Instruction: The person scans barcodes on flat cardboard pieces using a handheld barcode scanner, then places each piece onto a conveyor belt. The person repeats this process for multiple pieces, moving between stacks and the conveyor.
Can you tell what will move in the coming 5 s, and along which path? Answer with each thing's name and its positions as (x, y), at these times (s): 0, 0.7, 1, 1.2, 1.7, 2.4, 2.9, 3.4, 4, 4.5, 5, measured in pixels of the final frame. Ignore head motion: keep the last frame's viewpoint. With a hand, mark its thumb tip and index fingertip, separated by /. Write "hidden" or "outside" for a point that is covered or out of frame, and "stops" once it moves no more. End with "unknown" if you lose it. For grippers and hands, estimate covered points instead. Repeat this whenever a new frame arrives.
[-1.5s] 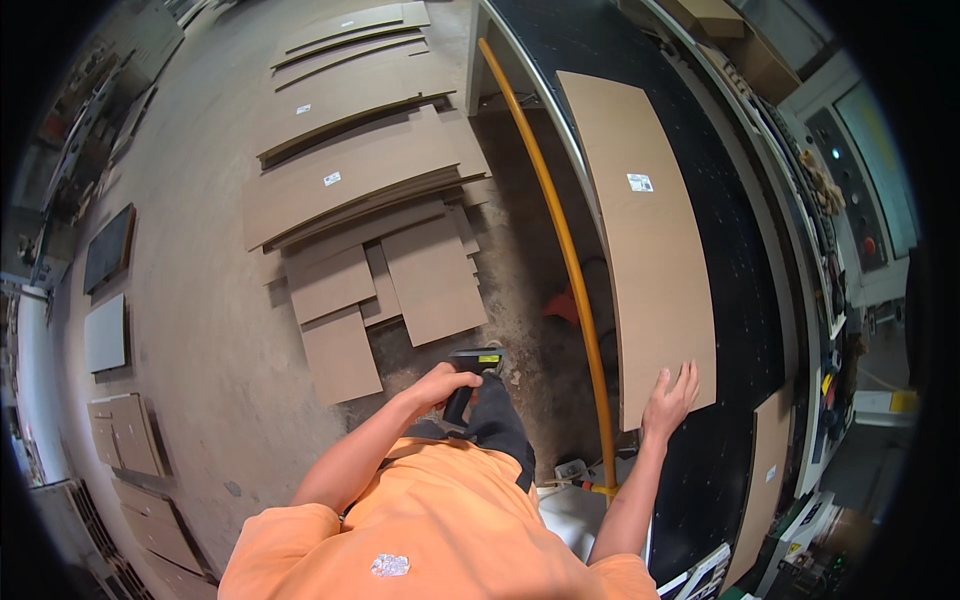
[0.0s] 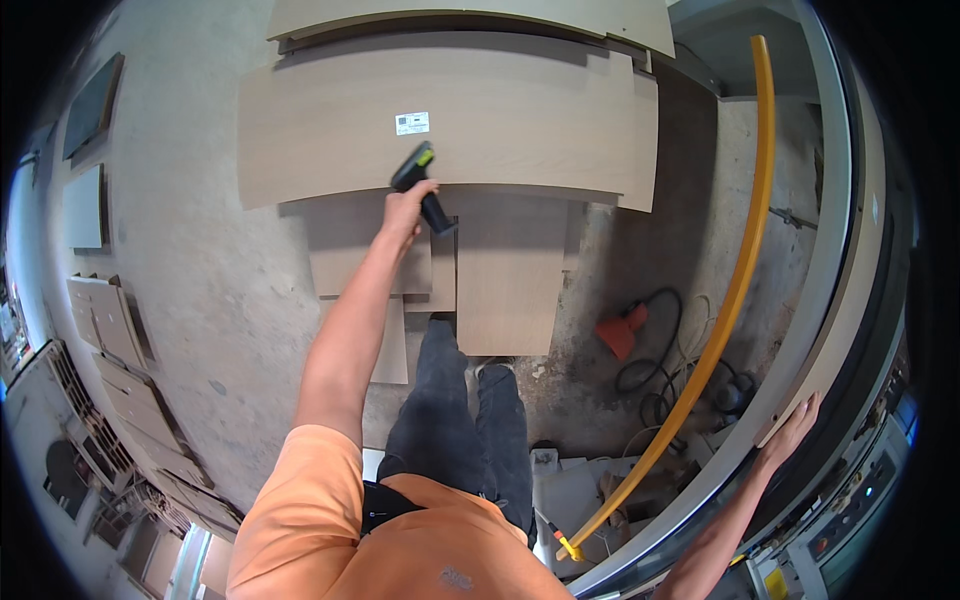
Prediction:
black handheld barcode scanner: (420, 180) (791, 331) (736, 397) (645, 409) (456, 245) (389, 189) (357, 267) (350, 303) (362, 242) (344, 229) (314, 235)
long brown panel with label: (847, 285) (801, 297) (792, 300) (708, 280) (450, 169) (454, 110) (422, 187) (400, 224) (438, 151) (458, 141) (454, 156)
long brown panel with label: (435, 123) (435, 123) (435, 123) (435, 123) (435, 123) (435, 123) (290, 224) (540, 207) (289, 230) (285, 241) (278, 218)
left hand: (433, 183)/(435, 195) (794, 353)/(787, 346) (726, 430)/(721, 410) (646, 436)/(643, 416) (472, 247)/(473, 257) (400, 186)/(409, 193) (372, 268)/(377, 274) (367, 305)/(370, 310) (376, 243)/(382, 250) (354, 223)/(368, 226) (321, 227)/(335, 232)
right hand: (805, 404)/(817, 391) (744, 452)/(757, 460) (682, 511)/(670, 490) (695, 504)/(681, 485) (661, 206)/(665, 220) (590, 191)/(625, 200) (558, 272)/(567, 272) (542, 317)/(551, 317) (584, 216)/(599, 224) (579, 189)/(609, 194) (538, 253)/(569, 251)

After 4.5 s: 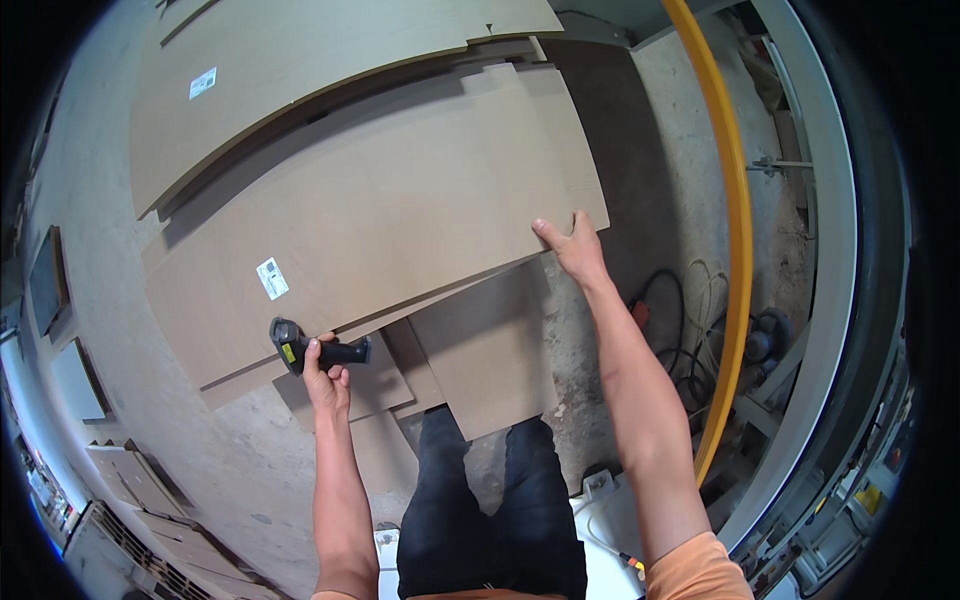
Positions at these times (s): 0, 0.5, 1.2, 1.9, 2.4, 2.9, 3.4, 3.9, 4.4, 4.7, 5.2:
black handheld barcode scanner: (303, 348) (278, 360) (297, 360) (314, 342) (310, 330) (262, 382) (668, 565) (775, 542) (805, 488) (810, 475) (810, 465)
long brown panel with label: (375, 225) (382, 239) (353, 289) (337, 271) (647, 498) stops
long brown panel with label: (240, 385) (229, 356) (219, 327) (201, 316) (211, 313) (211, 313) hidden hidden hidden hidden hidden
long brown panel with label: hidden hidden (407, 199) (364, 185) hidden hidden hidden hidden hidden hidden hidden
shorter wide brown panel with label: (307, 60) (307, 60) (307, 60) (291, 52) (322, 198) (449, 277) (692, 486) (720, 511) (728, 485) (727, 476) (724, 465)
left hand: (310, 339)/(327, 337) (282, 350)/(298, 351) (306, 355)/(321, 362) (327, 339)/(332, 344) (323, 330)/(328, 335) (278, 395)/(273, 392) outside/(619, 590) (746, 574)/(747, 562) (783, 518)/(786, 500) (794, 499)/(794, 480) (795, 487)/(793, 472)
right hand: (536, 222)/(572, 213) (515, 310)/(549, 292) (505, 340)/(514, 329) (462, 30)/(468, 44) (440, 297)/(431, 285) (619, 428)/(614, 376) (691, 593)/(703, 555) outside/(688, 583) outside/(685, 575) (675, 587)/(682, 563) (677, 573)/(681, 550)

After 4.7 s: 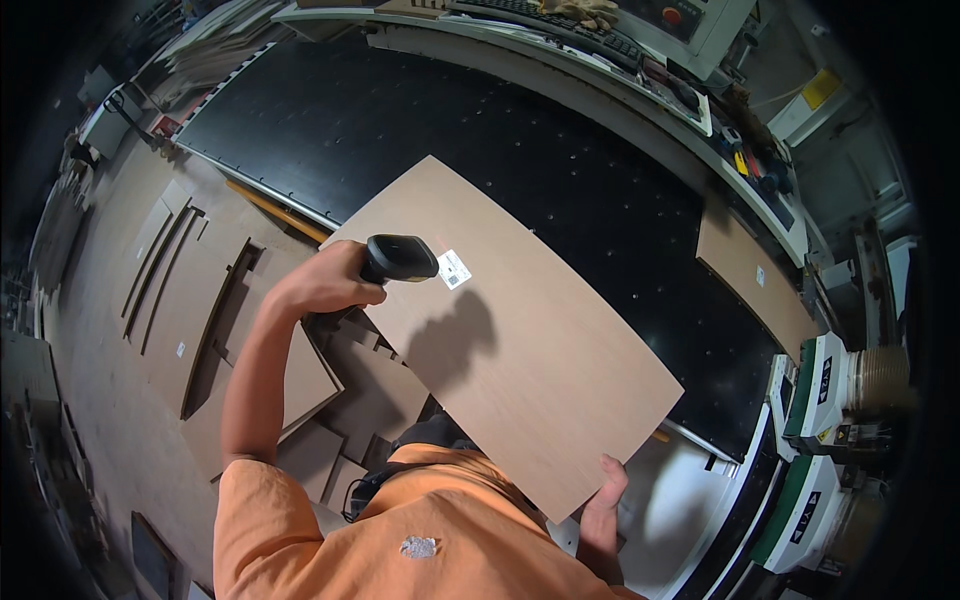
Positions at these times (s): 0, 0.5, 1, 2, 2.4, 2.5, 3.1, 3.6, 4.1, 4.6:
black handheld barcode scanner: (398, 259) (400, 254) (396, 291) (487, 334) (477, 316) (477, 313) (413, 278) (381, 257) stops
shorter wide brown panel with label: (507, 327) (495, 323) (481, 302) (484, 242) (470, 231) (466, 224) (395, 200) (350, 195) stops
yellow air blow gun: hidden hidden (628, 421) (629, 422) (678, 501) (658, 482) (566, 441) (553, 432) (536, 463) (530, 459)
left hand: (378, 296)/(370, 289) (379, 288)/(371, 285) (384, 327)/(381, 322) (500, 345)/(494, 337) (492, 329)/(488, 330) (491, 322)/(488, 324) (427, 281)/(430, 284) (395, 260)/(399, 265) (393, 254)/(396, 258) (388, 256)/(391, 259)
right hand: (605, 461)/(598, 431) (595, 446)/(588, 420) (586, 403)/(582, 392) (622, 415)/(618, 418) (670, 499)/(670, 490) (656, 490)/(643, 485) (577, 458)/(551, 452) (546, 450)/(533, 446) (549, 484)/(554, 487) (537, 469)/(525, 477)

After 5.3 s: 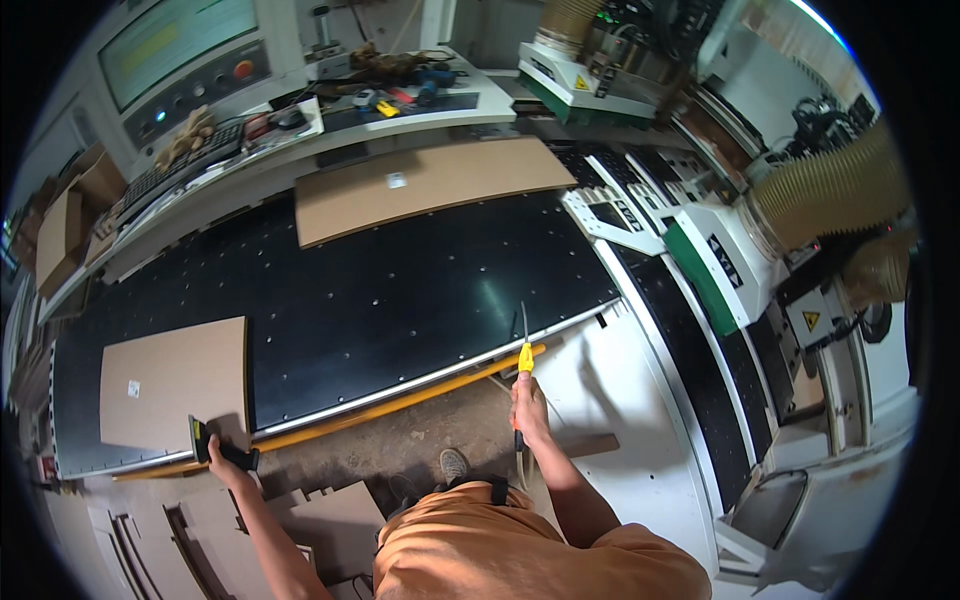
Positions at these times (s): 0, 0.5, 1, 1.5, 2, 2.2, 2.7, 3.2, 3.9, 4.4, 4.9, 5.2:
black handheld barcode scanner: (209, 444) (217, 444) (222, 454) (218, 464) (290, 352) (316, 371) (281, 380) (280, 376) (285, 365) (295, 416) (286, 446) (289, 576)
long brown panel with label: (427, 184) (427, 184) (427, 184) (368, 208) (407, 307) (407, 307) (364, 365) (376, 361) (377, 343) (348, 356) (334, 381) (300, 485)
shorter wide brown panel with label: (173, 387) (178, 399) (175, 389) (176, 389) (223, 314) (268, 285) (384, 218) (454, 178) (466, 175) (456, 187) stops
yellow air blow gun: (525, 364) (558, 373) hidden hidden hidden hidden hidden hidden hidden (493, 365) hidden hidden
left hand: (211, 436)/(218, 433) (223, 438)/(228, 439) (228, 452)/(230, 452) (224, 464)/(232, 465) (301, 351)/(304, 351) (332, 372)/(321, 361) (294, 382)/(295, 381) (289, 377)/(295, 383) (295, 370)/(299, 377) (308, 414)/(323, 427) (306, 448)/(304, 444) (303, 572)/(305, 567)
right hand: (523, 375)/(512, 394) (568, 358)/(562, 358) (556, 260)/(563, 254) (353, 230)/(354, 207) (311, 306)/(319, 305) (363, 275)/(362, 273) (503, 218)/(507, 209) (429, 241)/(448, 210) (448, 235)/(464, 206) (473, 226)/(482, 208) (498, 296)/(507, 307) (402, 363)/(412, 366)

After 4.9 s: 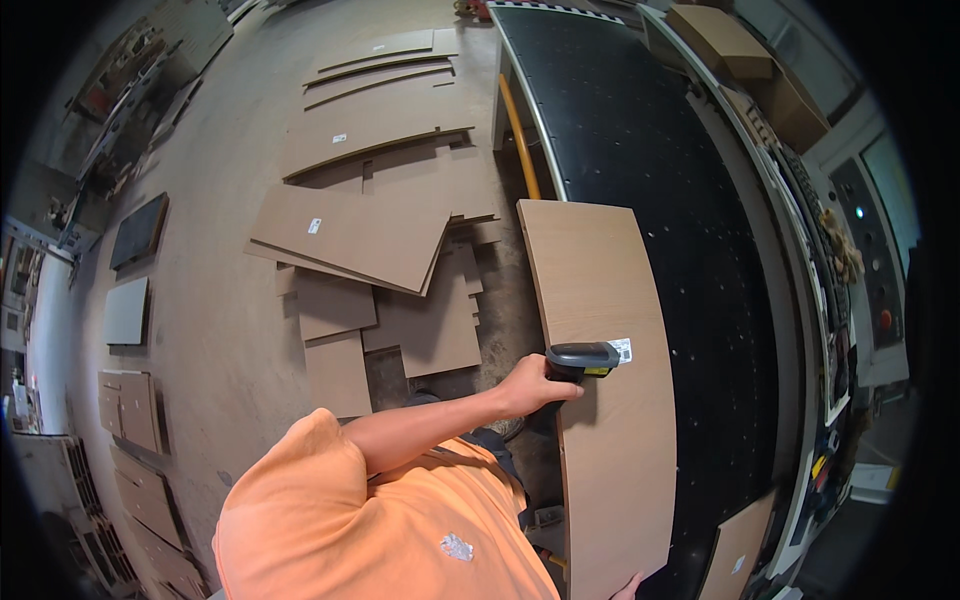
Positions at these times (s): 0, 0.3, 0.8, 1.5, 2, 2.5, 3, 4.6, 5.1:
black handheld barcode scanner: (581, 361) (415, 295) (327, 276) (297, 285) (286, 287) (285, 353) (206, 466) outside hidden
long brown panel with label: (607, 382) (501, 315) (362, 255) (347, 248) (356, 277) (342, 315) (215, 417) outside hidden
left hand: (576, 391)/(577, 380) (420, 319)/(423, 318) (333, 273)/(341, 285) (302, 283)/(309, 291) (289, 286)/(298, 293) (287, 349)/(294, 353) (205, 461)/(212, 462) outside unknown
right hand: (635, 564)/(621, 565) (624, 496)/(612, 494) (477, 283)/(488, 288) (447, 244)/(450, 255) (474, 314)/(480, 316) (479, 311)/(489, 318) (299, 360)/(317, 350) outside/(132, 592) outside

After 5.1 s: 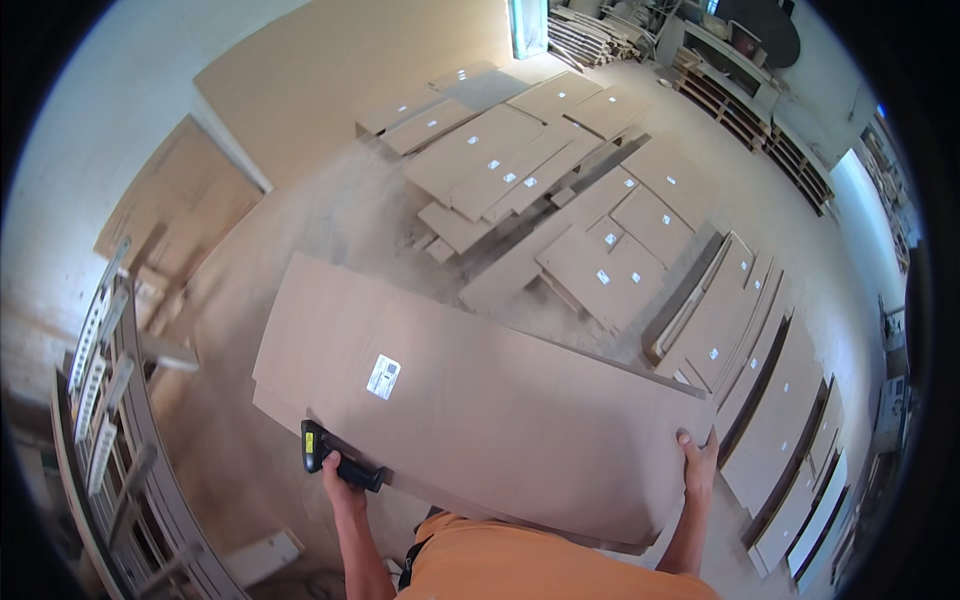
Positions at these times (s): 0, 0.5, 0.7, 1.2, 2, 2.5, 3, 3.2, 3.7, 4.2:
black handheld barcode scanner: (324, 451) (277, 236) (294, 177) (381, 92) (478, 85) (466, 85) (498, 72) (501, 76) (506, 80) (447, 114)
long brown panel with label: (473, 408) (369, 175) (364, 136) (421, 78) (488, 82) (511, 72) (523, 63) (523, 63) (516, 75) (495, 89)
left hand: (332, 452)/(338, 448) (281, 235)/(287, 240) (296, 178)/(299, 185) (382, 94)/(380, 100) (480, 86)/(475, 90) (465, 86)/(461, 90) (497, 72)/(495, 76) (498, 78)/(497, 81) (504, 81)/(498, 86) (444, 114)/(442, 116)
right hand: (684, 434)/(697, 415) (533, 229)/(568, 240) (486, 213)/(527, 233) (434, 169)/(454, 197) (448, 136)/(444, 155) (488, 108)/(483, 133) (522, 99)/(526, 112) (527, 97)/(543, 99) (517, 99)/(533, 107) (472, 130)/(475, 145)

